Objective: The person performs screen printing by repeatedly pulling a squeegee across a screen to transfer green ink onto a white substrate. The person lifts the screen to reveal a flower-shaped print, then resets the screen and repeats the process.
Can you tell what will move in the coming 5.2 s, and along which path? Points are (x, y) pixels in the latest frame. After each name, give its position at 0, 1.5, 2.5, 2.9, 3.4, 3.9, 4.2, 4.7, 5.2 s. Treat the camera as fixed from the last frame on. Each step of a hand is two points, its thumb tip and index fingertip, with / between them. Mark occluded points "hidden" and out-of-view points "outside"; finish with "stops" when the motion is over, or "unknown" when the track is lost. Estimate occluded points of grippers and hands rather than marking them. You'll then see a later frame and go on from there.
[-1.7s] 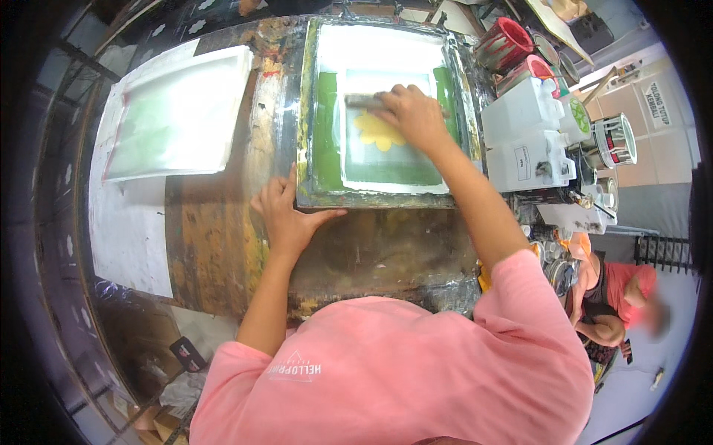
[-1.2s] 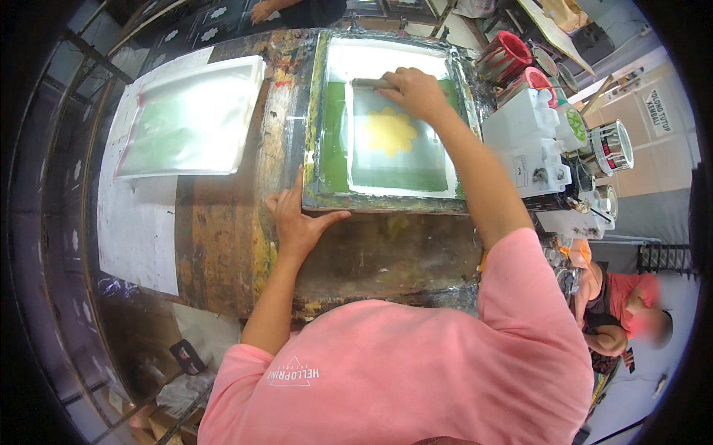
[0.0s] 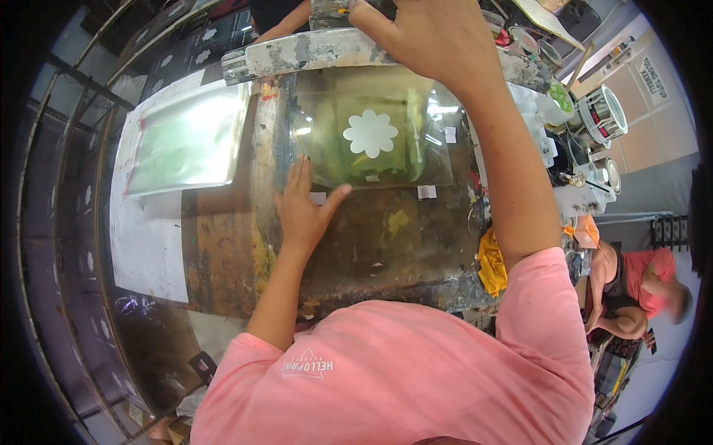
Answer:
squeegee: (351, 11) (362, 4) hidden hidden (374, 109) (378, 180) (362, 91) (370, 106) (379, 119)
screen printing frame: (384, 47) (359, 37) (390, 46) (370, 40) (361, 103) (373, 124) (375, 123) (372, 119) (378, 101)
clear plastic sheet: (373, 136) (205, 61) hidden hidden hidden hidden hidden hidden hidden
clear plastic sheet: hidden (188, 141) (364, 134) (370, 136) (367, 167) stops
left hand: (343, 187)/(303, 157) (188, 153)/(192, 159) (430, 209)/(409, 155) (435, 214)/(419, 161) (326, 155)/(278, 118) (337, 218)/(299, 182) (337, 220)/(299, 180) (338, 214)/(291, 173) (315, 159)/(263, 132)
right hand: (360, 8)/(396, 13) (366, 11)/outside outside outside (369, 116)/(387, 70) (365, 190)/(377, 173) (353, 101)/(365, 90) (358, 116)/(371, 104) (371, 130)/(388, 114)

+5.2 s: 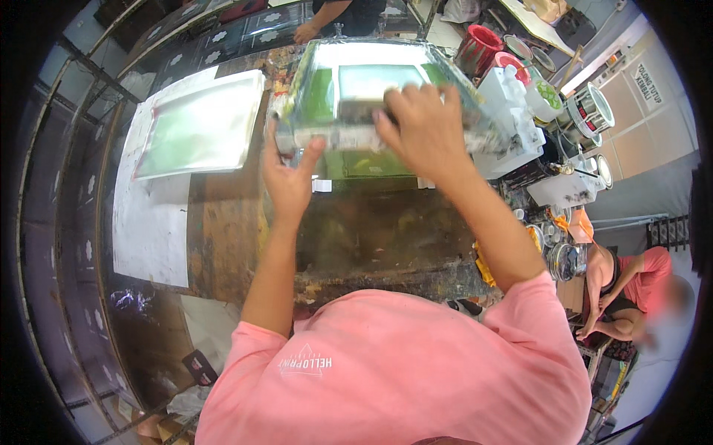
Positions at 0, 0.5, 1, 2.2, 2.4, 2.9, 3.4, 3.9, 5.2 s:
squeegee: (384, 110) (371, 2) outside (373, 5) (357, 2) (368, 55) (376, 105) (382, 146) (381, 154)
screen printing frame: (384, 95) (366, 32) (369, 25) (367, 33) (368, 26) (376, 39) (375, 44) (379, 112) (378, 118)
clear plastic sheet: (373, 162) (373, 133) (325, 117) (241, 41) hidden hidden hidden hidden hidden
clear plastic sheet: hidden hidden hidden (214, 127) (298, 119) (376, 134) (373, 134) hidden hidden
left hand: (325, 145)/(276, 122) (351, 199)/(308, 162) (245, 128)/(229, 111) (244, 128)/(239, 138) (347, 150)/(332, 141) (439, 211)/(419, 154) (439, 212)/(421, 157) (340, 181)/(300, 148) (339, 202)/(299, 167)
right hand: (377, 119)/(393, 105) (376, 3)/(407, 14) outside (374, 5)/(399, 3) outside/(398, 5) outside outside (378, 150)/(388, 134) (373, 161)/(386, 144)

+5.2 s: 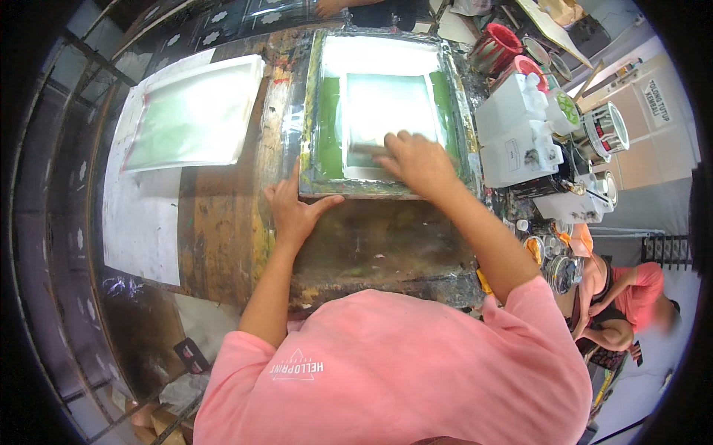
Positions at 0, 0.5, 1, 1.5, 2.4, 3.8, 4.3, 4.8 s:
squeegee: (388, 152) (403, 59) (398, 20) outside outside (397, 36) (388, 181) (380, 78)
screen printing frame: (388, 113) (411, 78) (386, 14) (380, 12) (384, 24) (399, 67) (388, 116) (386, 115)
clear plastic sheet: hidden (393, 143) (388, 113) (241, 88) (247, 23) hidden hidden hidden
clear plastic sheet: hidden hidden hidden hidden (217, 111) (381, 136) stops
left hand: (340, 200)/(298, 160) (336, 157)/(285, 115) (342, 127)/(310, 104) (193, 113)/(171, 103) (243, 118)/(242, 121) (351, 125)/(316, 99) (339, 206)/(303, 167) (339, 209)/(301, 163)
right hand: (379, 159)/(394, 142) (396, 64)/(419, 55) outside outside outside (392, 46)/(415, 32) (378, 194)/(389, 180) (372, 84)/(382, 76)

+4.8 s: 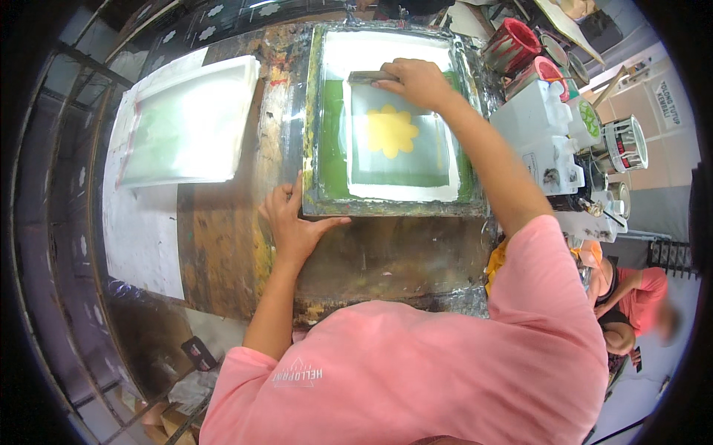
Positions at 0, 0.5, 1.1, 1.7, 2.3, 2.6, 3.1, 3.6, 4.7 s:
squeegee: (384, 78) (386, 102) (413, 122) (408, 50) outside outside outside hidden hidden
screen printing frame: (392, 120) (394, 120) (415, 108) (418, 16) (380, 13) (384, 25) (381, 20) (403, 24) (421, 44)
clear plastic sheet: (388, 154) (388, 154) (388, 154) (389, 136) (264, 99) (238, 84) (238, 84) hidden hidden
clear plastic sheet: hidden hidden hidden hidden hidden hidden (186, 132) (309, 134) (395, 144)
left hand: (344, 222)/(302, 175) (344, 219)/(301, 174) (326, 156)/(274, 119) (361, 186)/(316, 149) (195, 131)/(172, 110) (199, 144)/(172, 128) (199, 149)/(198, 146) (369, 171)/(349, 149) (417, 174)/(381, 126)
right hand: (376, 85)/(386, 76) (377, 112)/(391, 99) (401, 128)/(425, 114) outside outside outside outside outside outside

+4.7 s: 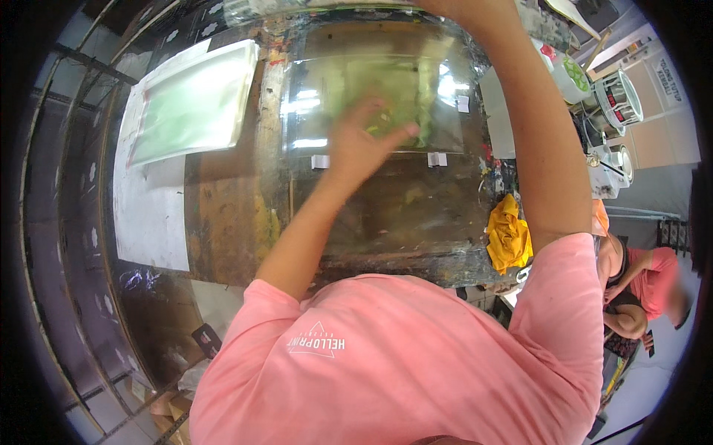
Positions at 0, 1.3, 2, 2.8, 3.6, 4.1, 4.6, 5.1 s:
squeegee: hidden (363, 38) (379, 129) hidden outside outside hidden hidden
screen printing frame: (373, 6) (377, 90) (375, 84) outside outside outside outside outside
clear plastic sheet: (377, 106) hidden hidden (372, 102) (224, 80) (224, 80) hidden hidden
clear plastic sheet: hidden hidden hidden hidden hidden (182, 120) (279, 106) (370, 102)
left hand: (400, 130)/(363, 92) (339, 186)/(295, 147) (329, 158)/(286, 128) (347, 141)/(303, 113) (178, 120)/(148, 118) (214, 137)/(208, 126) (357, 135)/(337, 111) (446, 186)/(428, 126)
right hand: outside (354, 47)/(366, 40) (373, 133)/(387, 112) outside outside outside outside outside

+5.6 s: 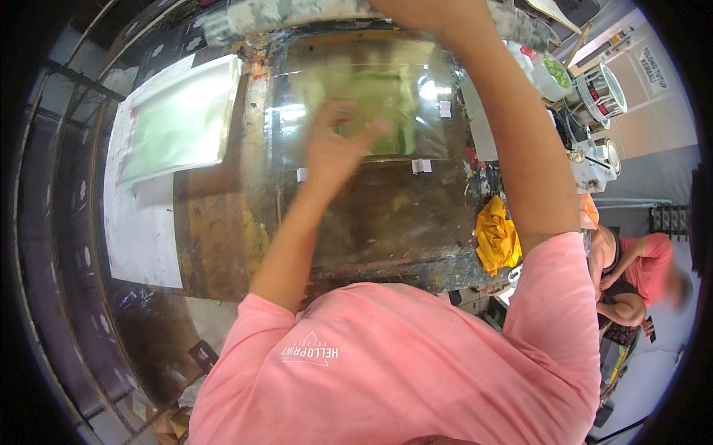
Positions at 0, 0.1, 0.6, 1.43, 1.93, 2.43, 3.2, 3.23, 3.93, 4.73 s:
squeegee: hidden (365, 8) (376, 161) (369, 58) (376, 102) outside outside outside outside hidden
screen printing frame: (362, 11) (378, 41) (376, 97) (376, 94) (375, 77) (370, 4) outside outside outside outside
clear plastic sheet: (362, 113) (362, 113) (362, 113) (362, 113) (362, 113) (370, 108) (211, 87) (204, 90) (204, 17) hidden
clear plastic sheet: hidden hidden hidden hidden hidden hidden hidden hidden (183, 109) (362, 108)
left hand: (382, 131)/(347, 97) (318, 102)/(273, 75) (332, 191)/(295, 156) (332, 190)/(288, 146) (307, 133)/(270, 105) (341, 173)/(298, 141) (178, 118)/(155, 109) (174, 121)/(149, 113) (194, 134)/(191, 125) (436, 192)/(417, 130)
right hand: outside (355, 14)/(390, 4) (370, 173)/(380, 157) (361, 67)/(375, 60) (373, 111)/(394, 95) outside outside outside outside outside

